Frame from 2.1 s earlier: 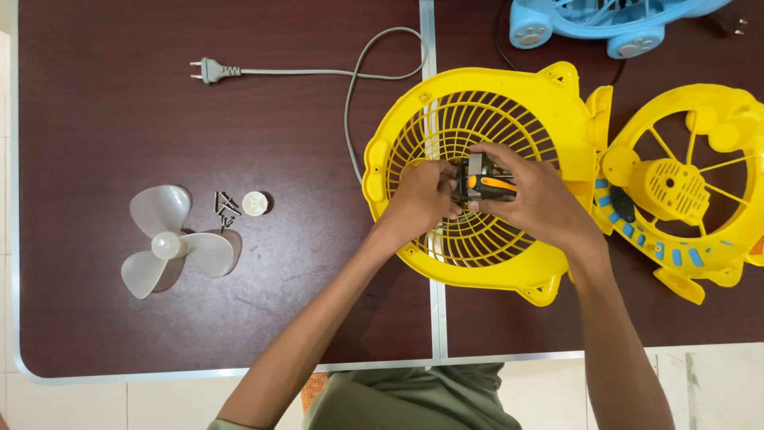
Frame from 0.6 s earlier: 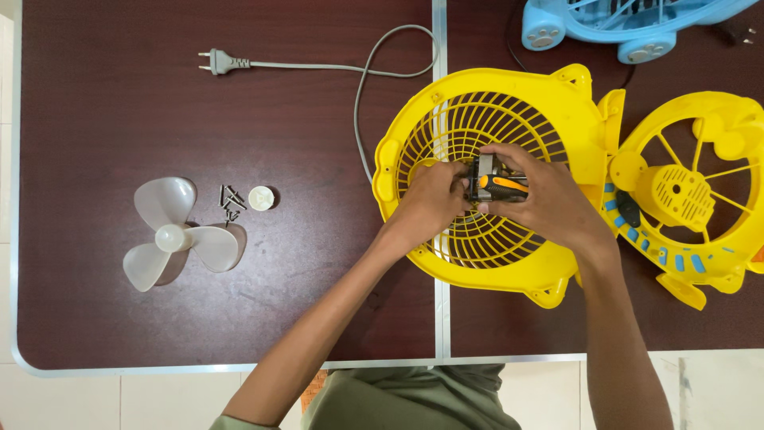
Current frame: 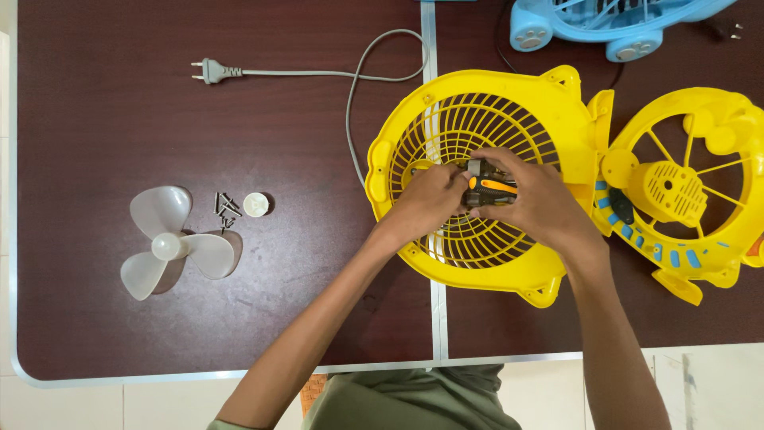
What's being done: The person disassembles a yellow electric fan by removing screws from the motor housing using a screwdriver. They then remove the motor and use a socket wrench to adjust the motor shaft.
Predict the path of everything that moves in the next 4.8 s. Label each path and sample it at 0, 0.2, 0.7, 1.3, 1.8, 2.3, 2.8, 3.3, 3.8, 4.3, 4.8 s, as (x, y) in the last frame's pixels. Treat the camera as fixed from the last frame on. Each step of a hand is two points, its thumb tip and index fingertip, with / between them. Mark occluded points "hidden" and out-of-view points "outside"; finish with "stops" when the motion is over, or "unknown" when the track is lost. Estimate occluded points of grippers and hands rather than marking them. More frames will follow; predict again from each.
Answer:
black and orange screwdriver: (493, 188) (492, 186) (524, 173) (512, 184) (508, 184) (506, 185) (617, 204) (652, 232) (638, 228) (654, 222) (640, 218)
motor stator with copper coil: (476, 176) (477, 176) (484, 180) (505, 182) (508, 184) (511, 182) (538, 190) (571, 201) (567, 200) (550, 194) (547, 196)
left hand: (466, 176)/(464, 191) (472, 187)/(472, 181) (478, 193)/(461, 196) (481, 187)/(470, 174) (483, 187)/(467, 176) (483, 186)/(469, 173) (487, 186)/(468, 173) (489, 187)/(476, 177) (487, 189)/(472, 175) (482, 187)/(466, 176) (481, 173)/(466, 175)
right hand: (474, 219)/(474, 159) (473, 222)/(471, 157) (495, 188)/(501, 147) (513, 202)/(512, 174) (515, 204)/(512, 178) (508, 202)/(503, 175) (594, 199)/(601, 186) (641, 224)/(658, 223) (624, 219)/(641, 221) (638, 206)/(651, 210) (617, 202)/(630, 199)

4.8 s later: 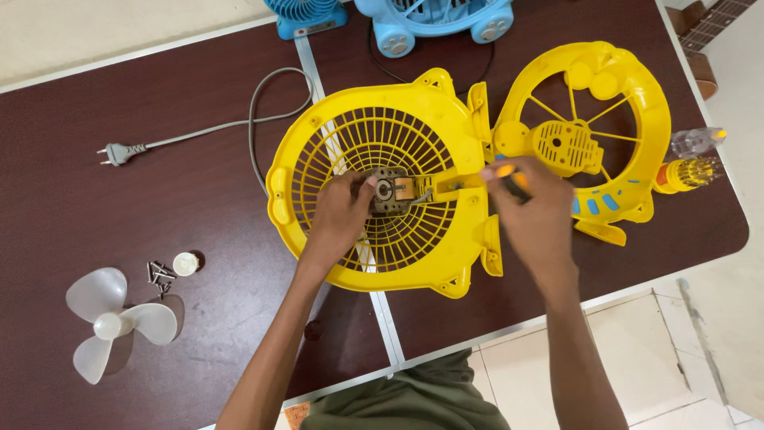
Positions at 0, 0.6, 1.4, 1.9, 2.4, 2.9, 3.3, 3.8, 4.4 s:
black and orange screwdriver: (514, 182) (407, 191) (522, 177) (540, 198) (531, 208) (516, 222) (564, 222) (556, 219) (556, 219)
yellow fan grille housing: (380, 189) (380, 189) (380, 189) (380, 181) (329, 168) (320, 168) stops
motor stator with copper coil: (392, 190) (386, 194) (333, 175) stops
silver rotor with shaft: (383, 189) (386, 191) (471, 181) (525, 207) (469, 178) (462, 177) stops
left hand: (374, 179)/(369, 184) (369, 180)/(369, 181) (470, 197)/(463, 166) (524, 224)/(528, 193) (469, 192)/(470, 165) (461, 192)/(463, 165) stops
right hand: (484, 173)/(497, 167) (408, 208)/(405, 184) (490, 176)/(488, 174) (527, 200)/(536, 182) (514, 211)/(532, 193) (507, 229)/(510, 207) (493, 216)/(497, 200) (489, 213)/(491, 204) (485, 211)/(490, 204)

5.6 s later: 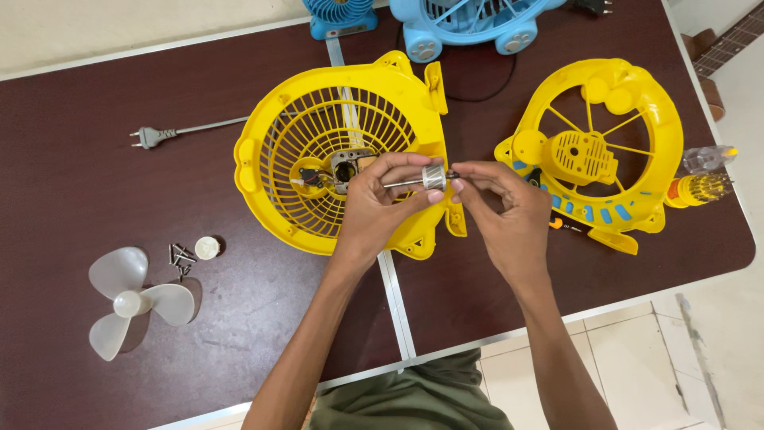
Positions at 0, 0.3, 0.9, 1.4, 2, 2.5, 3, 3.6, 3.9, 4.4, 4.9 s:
silver rotor with shaft: (433, 178) (433, 179) (435, 183) (443, 188) (449, 193) (449, 199) (459, 197) (479, 198) stops
left hand: (438, 197)/(428, 163) (438, 199)/(428, 164) (438, 202)/(431, 170) (445, 207)/(437, 174) (449, 213)/(444, 179) (452, 218)/(447, 186) (463, 214)/(458, 185) (485, 215)/(480, 185) stops
right hand: (456, 184)/(458, 167) (458, 184)/(462, 168) (458, 189)/(462, 177) (463, 196)/(467, 180) (471, 202)/(470, 186) (470, 205)/(472, 192) (511, 193)/(508, 183) (506, 216)/(509, 210) (506, 217)/(510, 213) (504, 219)/(509, 214) (514, 203)/(516, 194)

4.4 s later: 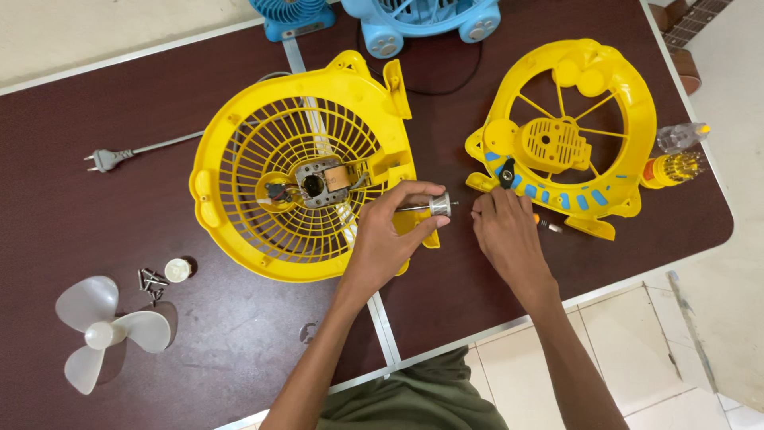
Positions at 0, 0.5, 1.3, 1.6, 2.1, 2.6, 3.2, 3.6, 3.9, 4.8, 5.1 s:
silver rotor with shaft: (439, 205) (438, 206) (425, 200) (404, 203) (383, 212) (377, 218) (379, 221) (402, 214) (440, 208) (448, 207) (447, 210)
left hand: (447, 223)/(438, 192) (444, 223)/(437, 193) (431, 216)/(422, 186) (410, 218)/(398, 190) (386, 228)/(372, 200) (382, 233)/(369, 205) (383, 235)/(371, 207) (410, 230)/(400, 200) (447, 225)/(439, 194) (456, 224)/(448, 196) (456, 228)/(445, 196)
right hand: (475, 215)/(480, 210) (479, 200)/(480, 192) (447, 205)/(450, 191) (427, 205)/(432, 193) (409, 212)/(408, 197) (396, 221)/(400, 205) (395, 219)/(401, 216) (466, 190)/(465, 186) (485, 219)/(485, 209) (491, 223)/(495, 214) (480, 219)/(485, 210)

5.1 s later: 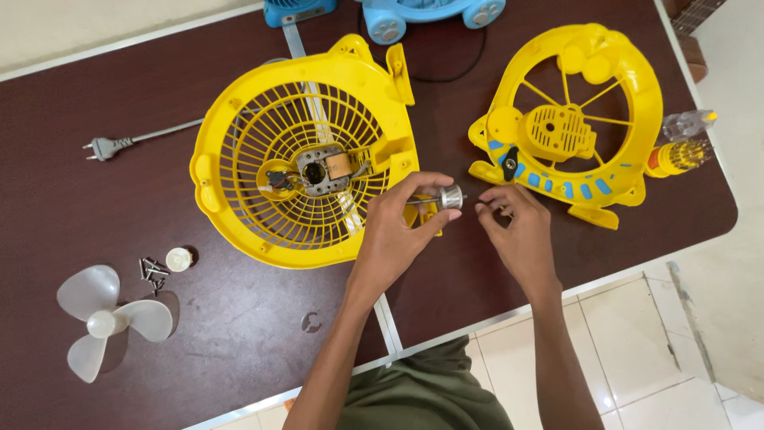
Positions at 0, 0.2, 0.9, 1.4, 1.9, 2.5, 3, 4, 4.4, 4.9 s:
silver rotor with shaft: (450, 197) (435, 194) (368, 219) (346, 230) (350, 225) (356, 221) (352, 215) (354, 218) (347, 219) (341, 221)
small black washer: (480, 202) (474, 193) (406, 217) (393, 219) (391, 216) (393, 218) (389, 208) (392, 196) hidden hidden
left hand: (458, 216)/(448, 183) (450, 208)/(438, 185) (377, 230)/(383, 196) (372, 236)/(363, 213) (372, 226)/(370, 210) (378, 229)/(373, 212) (375, 218)/(369, 203) (373, 222)/(361, 200) (362, 223)/(359, 202) (363, 227)/(362, 199)
right hand: (481, 208)/(486, 199) (474, 199)/(479, 189) (412, 223)/(412, 209) (398, 225)/(397, 212) (396, 224)/(398, 210) (398, 223)/(399, 207) (396, 214)/(392, 200) (398, 203)/(395, 187) (395, 206)/(391, 188) (380, 208)/(382, 190)

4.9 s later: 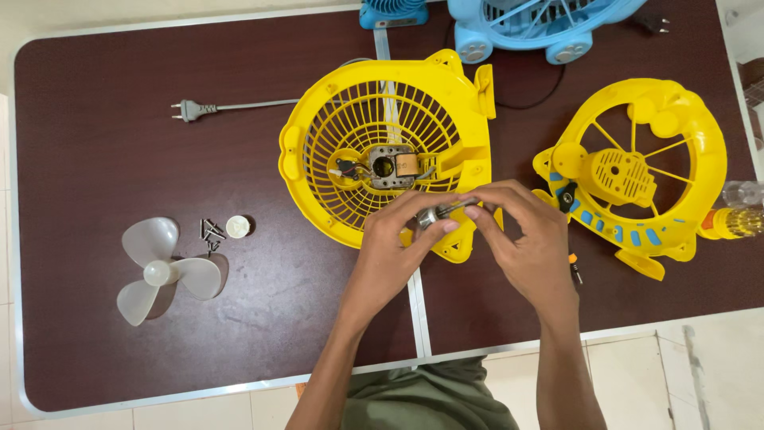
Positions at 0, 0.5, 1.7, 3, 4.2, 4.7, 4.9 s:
silver rotor with shaft: (427, 217) (421, 218) (419, 219) (396, 215) (395, 223) stops
left hand: (451, 227)/(452, 201) (448, 227)/(434, 195) (443, 236)/(429, 194) (414, 232)/(400, 191) (411, 239)/(403, 201) stops
right hand: (467, 212)/(473, 196) (477, 207)/(478, 195) (455, 219)/(456, 203) (448, 209)/(450, 194) (433, 225)/(436, 208) (425, 223)/(429, 207) (426, 227)/(430, 205)

